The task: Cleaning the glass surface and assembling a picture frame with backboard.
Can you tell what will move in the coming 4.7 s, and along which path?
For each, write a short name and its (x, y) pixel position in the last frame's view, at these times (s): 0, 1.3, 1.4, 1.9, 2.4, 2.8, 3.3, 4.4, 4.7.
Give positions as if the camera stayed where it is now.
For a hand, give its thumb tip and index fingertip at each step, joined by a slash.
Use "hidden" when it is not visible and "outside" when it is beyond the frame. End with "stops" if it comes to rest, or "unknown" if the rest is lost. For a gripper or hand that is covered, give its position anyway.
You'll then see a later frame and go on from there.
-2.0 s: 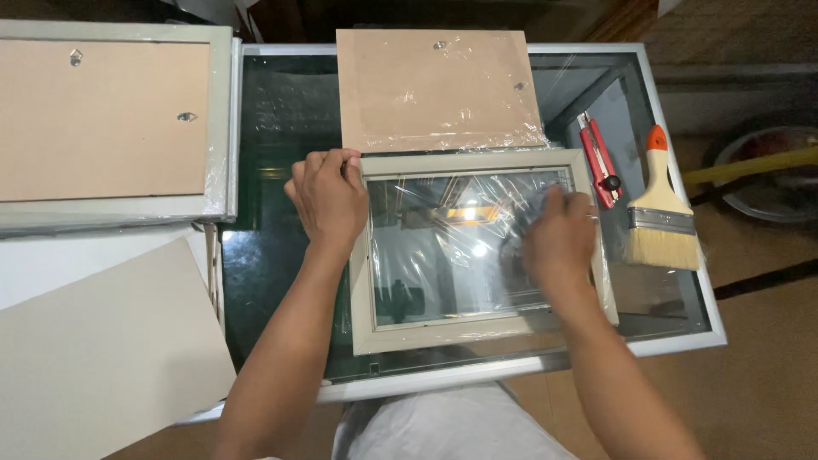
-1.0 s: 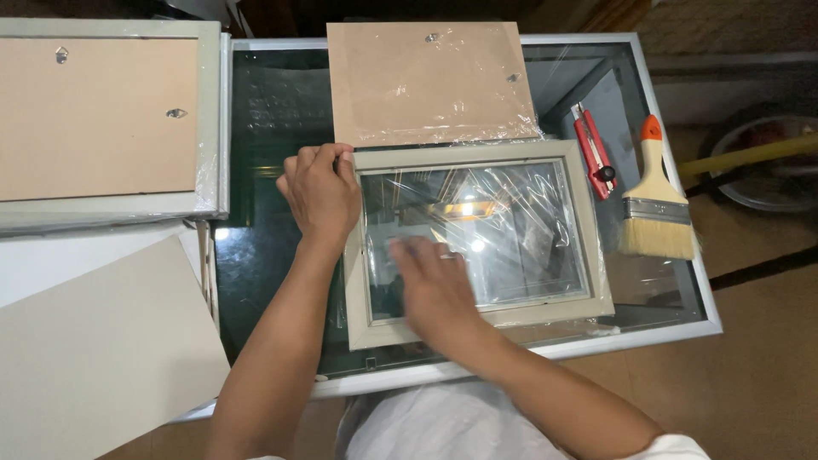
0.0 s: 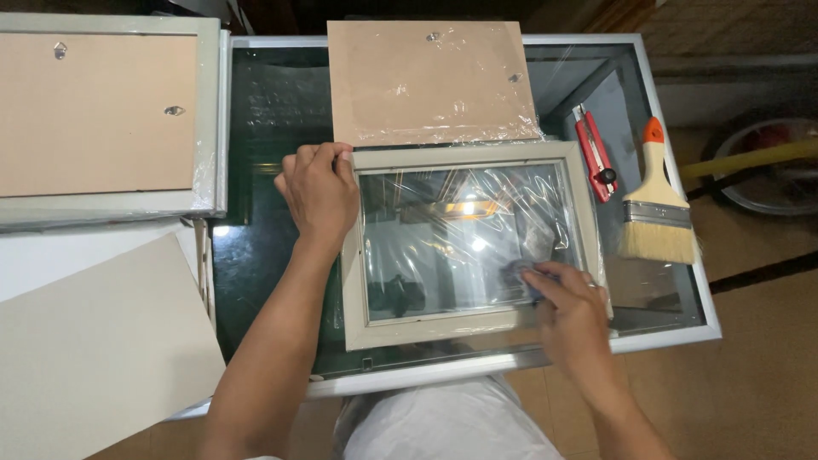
blue-grey cleaning cloth: (524, 277) (545, 250) (544, 251) (535, 226) (568, 219) (508, 278) (463, 226) (419, 202) (411, 309)
left hand: (344, 157)/(349, 157) (347, 166)/(354, 139) (358, 165)/(355, 144) (429, 171)/(424, 136) (457, 164)/(455, 159) (447, 157)/(441, 151) (448, 158)/(440, 150) (457, 167)/(435, 147) (458, 171)/(431, 151)
right hand: (546, 303)/(518, 279) (561, 265)/(543, 242) (562, 263)/(543, 243) (551, 230)/(529, 216) (580, 224)/(564, 211) (529, 313)/(500, 290) (480, 240)/(464, 237) (435, 207)/(413, 193) (432, 323)/(405, 310)

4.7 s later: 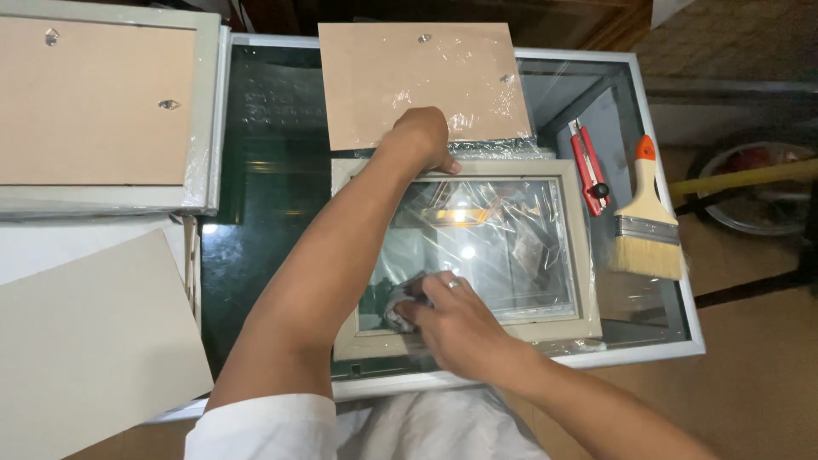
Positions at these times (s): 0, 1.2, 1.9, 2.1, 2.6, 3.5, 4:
blue-grey cleaning cloth: (403, 307) (493, 264) (514, 206) (518, 204) (527, 200) (497, 219) (481, 257)
right hand: (424, 321)/(397, 307) (509, 279)/(498, 252) (502, 227)/(502, 210) (367, 222)/(362, 206) (521, 221)/(528, 205) (483, 259)/(496, 246) (480, 284)/(482, 239)

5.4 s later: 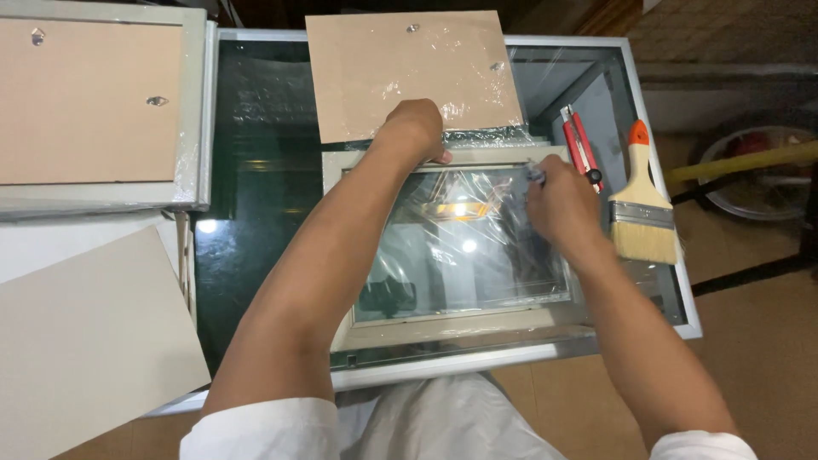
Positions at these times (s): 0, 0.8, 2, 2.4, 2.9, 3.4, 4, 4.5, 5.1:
blue-grey cleaning cloth: (536, 174) (394, 266) (449, 195) (531, 198) (466, 243) (379, 303) (564, 190) (528, 205) (482, 196)
left hand: (446, 159)/(427, 136) (442, 158)/(429, 140) (443, 157)/(432, 139) (440, 160)/(429, 140) (445, 158)/(431, 137) (439, 158)/(430, 141) (348, 172)/(347, 157) stops
right hand: (537, 187)/(541, 178) (417, 293)/(402, 286) (444, 217)/(440, 204) (530, 207)/(534, 191) (370, 210)/(366, 194) (395, 321)/(370, 308) (554, 202)/(582, 197) (515, 222)/(531, 195) (487, 213)/(477, 196)

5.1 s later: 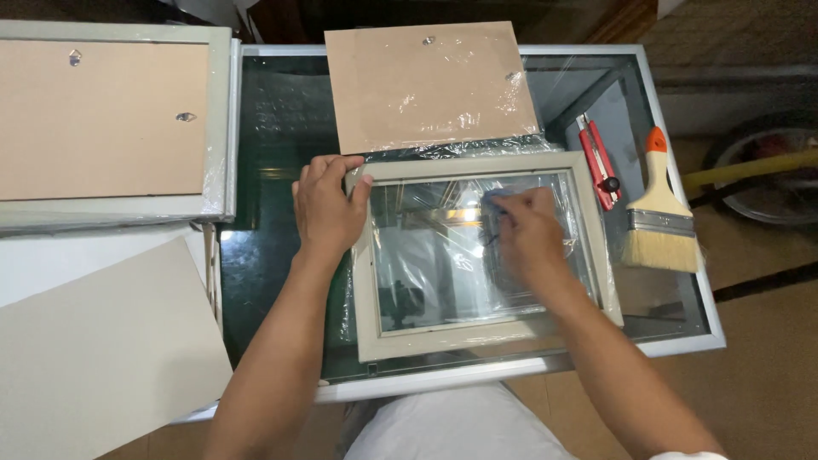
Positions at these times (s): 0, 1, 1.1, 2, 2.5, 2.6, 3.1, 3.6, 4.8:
blue-grey cleaning cloth: (498, 204) (410, 223) (375, 245) (431, 228) (533, 183) (514, 181) (557, 187) (455, 239) (383, 205)
right hand: (503, 222)/(494, 204) (420, 235)/(413, 224) (390, 256)/(384, 243) (432, 249)/(442, 206) (545, 209)/(536, 186) (524, 189)/(520, 199) (553, 211)/(559, 191) (464, 272)/(461, 241) (407, 229)/(388, 205)

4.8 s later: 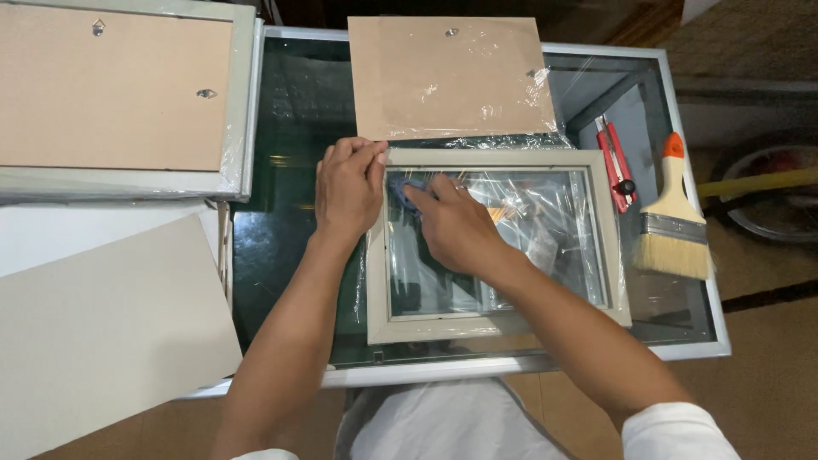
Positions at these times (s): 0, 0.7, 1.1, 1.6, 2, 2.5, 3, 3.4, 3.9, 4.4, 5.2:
blue-grey cleaning cloth: (404, 193) (576, 247) (423, 231) (415, 198) (565, 180) (600, 286) (425, 287) (513, 193) (569, 207) (548, 208) (407, 250)
right hand: (427, 218)/(408, 193) (579, 276)/(582, 244) (429, 267)/(425, 226) (424, 228)/(416, 195) (569, 209)/(574, 179) (629, 315)/(607, 291) (451, 296)/(420, 289) (516, 221)/(518, 194) (569, 238)/(573, 213) (559, 238)/(556, 212) (435, 259)/(405, 255)

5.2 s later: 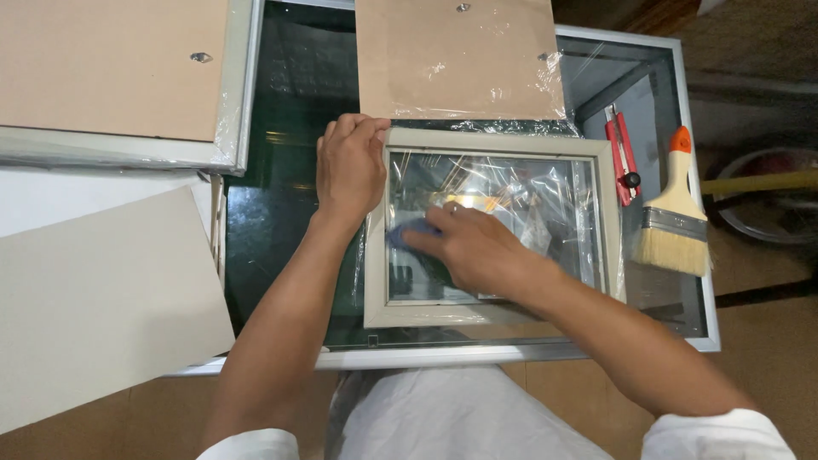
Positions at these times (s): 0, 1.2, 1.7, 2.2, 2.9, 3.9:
blue-grey cleaning cloth: (409, 235) (594, 169) (607, 289) (397, 249) (466, 181) (409, 271)
left hand: (378, 135)/(388, 129) (395, 141)/(387, 127) (387, 141)/(381, 125) (387, 141)/(381, 129) (392, 141)/(385, 129) (385, 138)/(388, 129)
right hand: (438, 246)/(407, 240) (609, 195)/(599, 169) (653, 308)/(612, 289) (419, 264)/(398, 245) (486, 216)/(481, 186) (435, 290)/(409, 273)

